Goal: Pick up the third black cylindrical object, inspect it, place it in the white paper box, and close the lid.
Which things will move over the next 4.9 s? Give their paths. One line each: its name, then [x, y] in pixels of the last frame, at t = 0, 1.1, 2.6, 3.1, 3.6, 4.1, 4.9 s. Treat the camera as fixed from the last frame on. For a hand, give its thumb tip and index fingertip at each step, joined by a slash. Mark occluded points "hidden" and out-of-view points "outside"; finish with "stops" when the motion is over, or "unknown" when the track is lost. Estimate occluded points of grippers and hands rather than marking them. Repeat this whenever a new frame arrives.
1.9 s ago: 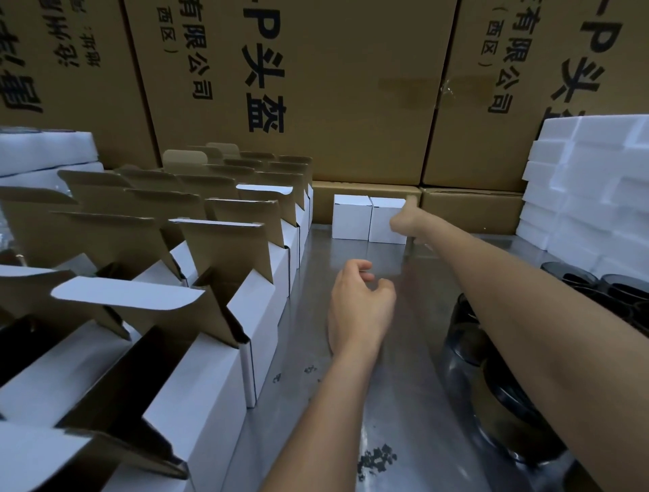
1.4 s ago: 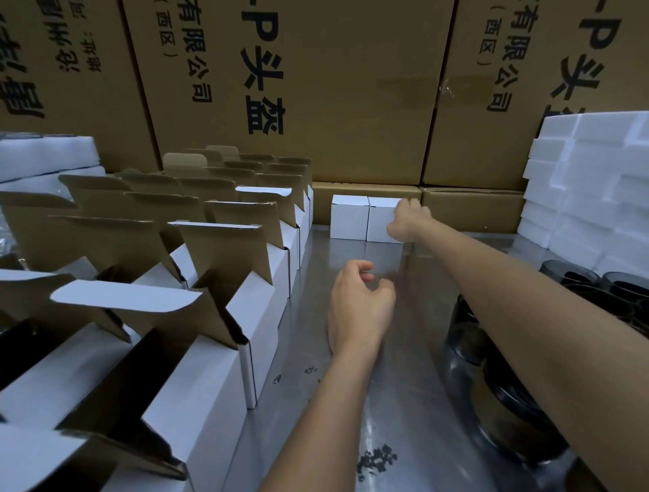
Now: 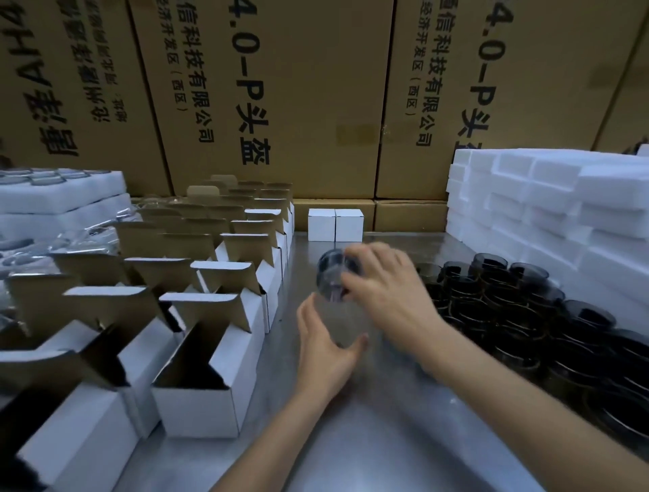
black glass cup with brown band: [338, 275] [347, 329] [359, 325] [371, 322] [362, 319] [357, 316] [355, 317]
left hand: [366, 334]/[317, 289] [361, 354]/[343, 304] [369, 352]/[352, 291] [376, 357]/[353, 289] [364, 345]/[341, 291] [362, 339]/[340, 296] [365, 346]/[340, 294]
right hand: [354, 300]/[347, 281] [343, 348]/[352, 309] [368, 321]/[344, 318] [353, 336]/[354, 313] [363, 327]/[348, 316] [381, 310]/[336, 327] [375, 312]/[340, 323]

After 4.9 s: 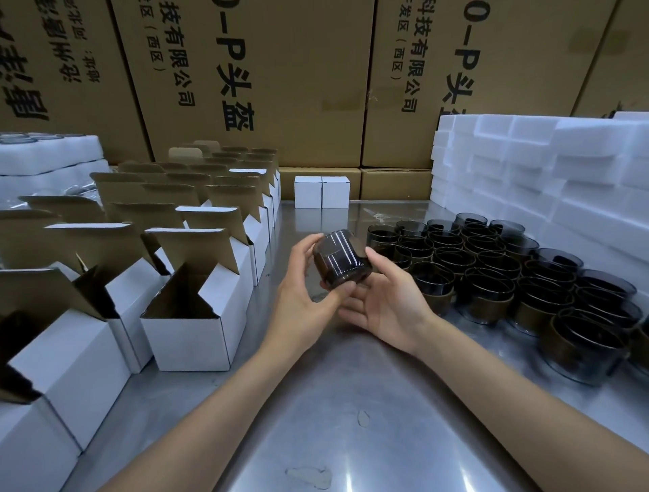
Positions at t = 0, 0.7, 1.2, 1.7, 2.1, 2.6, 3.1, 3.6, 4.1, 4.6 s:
black glass cup with brown band: [341, 260] [349, 295] [349, 296] [349, 296] [349, 316] [333, 251] [330, 232] [322, 232] [317, 235] [332, 251]
white paper box with lid: [195, 312] [195, 312] [195, 312] [275, 225] [359, 227] [330, 301] [325, 299] [328, 292] stops
left hand: [351, 286]/[326, 237] [353, 329]/[347, 268] unknown
right hand: [360, 253]/[326, 268] [325, 314]/[361, 279] [172, 330]/[223, 222] [273, 224]/[325, 146] [358, 228]/[390, 182] [339, 291]/[340, 228] [347, 237]/[324, 209] [336, 240]/[342, 240] [327, 237]/[331, 242] [328, 257]/[343, 257]

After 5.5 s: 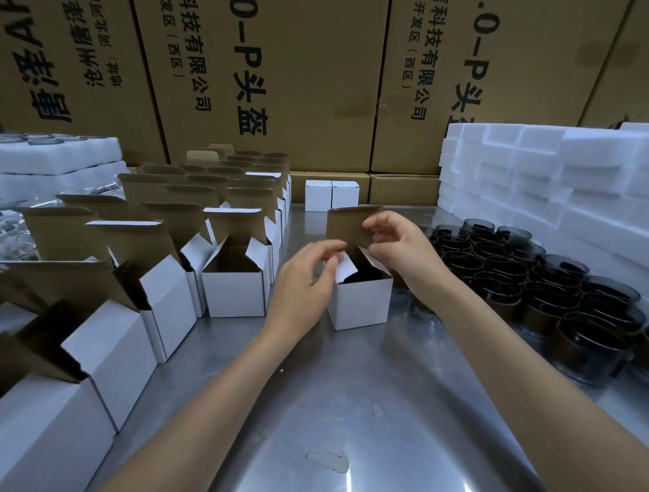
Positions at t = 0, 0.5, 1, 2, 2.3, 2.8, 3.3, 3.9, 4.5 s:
white paper box with lid: [358, 289] [359, 292] [358, 299] [351, 284] [348, 208] [389, 206] [371, 199] [366, 196] [366, 195]
left hand: [336, 255]/[346, 242] [333, 261]/[357, 251] [359, 274]/[355, 255] [378, 301]/[319, 238] [379, 228]/[325, 190] [350, 239]/[332, 222] [351, 241]/[340, 230] [352, 239]/[340, 226] [352, 240]/[340, 224]
right hand: [370, 247]/[360, 226] [361, 269]/[347, 254] [370, 284]/[349, 259] [331, 277]/[347, 241] [334, 219]/[351, 178] [375, 198]/[397, 186] [365, 193]/[380, 190] [375, 196]/[374, 181] [382, 199]/[372, 185]

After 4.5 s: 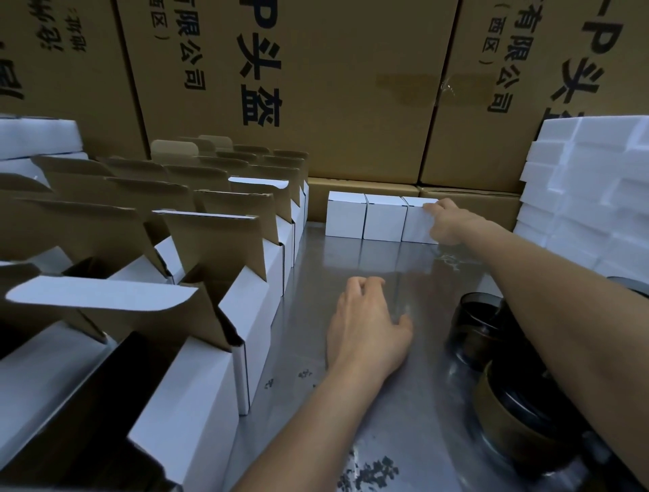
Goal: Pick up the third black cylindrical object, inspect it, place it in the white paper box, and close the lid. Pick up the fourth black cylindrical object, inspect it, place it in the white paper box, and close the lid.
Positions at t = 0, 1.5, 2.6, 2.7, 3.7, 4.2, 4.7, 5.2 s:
black glass cup with brown band: hidden [490, 255] outside outside outside outside outside outside
left hand: [404, 304]/[383, 271] [413, 407]/[384, 346] outside/[350, 413] outside/[357, 420] outside/[415, 455] outside/[375, 423] outside/[382, 405] outside/[401, 434]
right hand: [443, 226]/[426, 203] [477, 248]/[498, 214] outside/[391, 419] outside/[399, 424] [487, 452]/[414, 465] [482, 456]/[416, 480] [475, 478]/[413, 428] outside/[390, 432]

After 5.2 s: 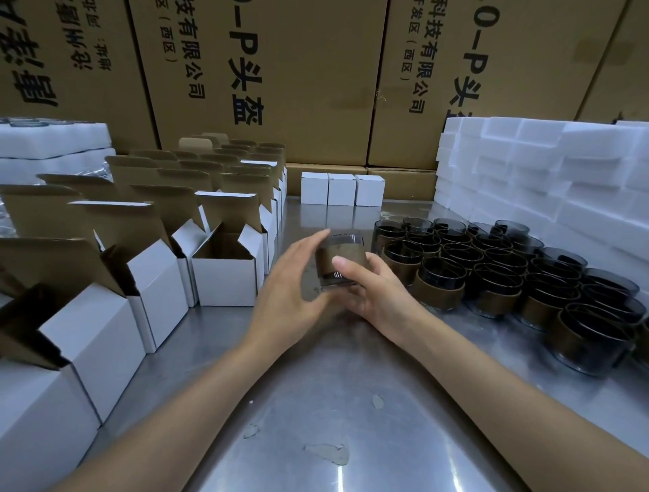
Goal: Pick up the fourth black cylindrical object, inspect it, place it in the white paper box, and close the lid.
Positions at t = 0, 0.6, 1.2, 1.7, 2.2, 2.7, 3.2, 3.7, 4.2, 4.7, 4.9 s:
black glass cup with brown band: [341, 260] [335, 260] [337, 259] [336, 260] [350, 295] [341, 312] [341, 312] [341, 312] [341, 312] [338, 307] [335, 252]
white paper box with lid: [229, 262] [229, 262] [229, 262] [229, 262] [229, 262] [244, 251] [327, 253] [332, 256] [334, 255] [331, 255] [338, 276]
left hand: [340, 288]/[329, 232] [345, 285]/[329, 236] [346, 284]/[328, 235] [336, 284]/[327, 233] [321, 290]/[331, 252] [278, 278]/[250, 234] [315, 245]/[320, 217] [281, 245]/[277, 224] [315, 244]/[292, 232] [323, 300]/[306, 235] [338, 304]/[314, 240]
right hand: [336, 261]/[332, 254] [349, 241]/[322, 259] [347, 241]/[321, 261] [334, 270]/[334, 249] [332, 318]/[337, 258] [344, 259]/[329, 283] [338, 244]/[349, 230] [375, 240]/[349, 251] [381, 235]/[379, 234] [313, 309]/[338, 310] [333, 240]/[342, 256]

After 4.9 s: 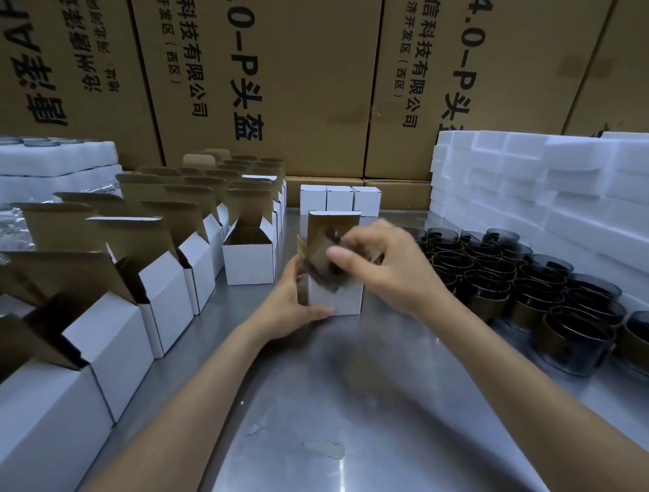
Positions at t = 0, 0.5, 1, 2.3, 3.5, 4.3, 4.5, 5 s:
white paper box with lid: [335, 284] [336, 281] [338, 280] [335, 288] [336, 295] [336, 280] [335, 239] [398, 183]
left hand: [335, 311]/[312, 250] [340, 309]/[317, 256] [299, 233]/[318, 229] [322, 252]/[310, 248] [334, 258]/[339, 260] [354, 304]/[314, 240] [357, 257]/[306, 203] [343, 243]/[318, 221]
right hand: [328, 250]/[337, 264] [336, 267]/[337, 272] [382, 239]/[369, 229] [353, 257]/[335, 261] [346, 267]/[342, 261] [323, 281]/[342, 250] [316, 256]/[338, 215] [395, 171]/[409, 167]

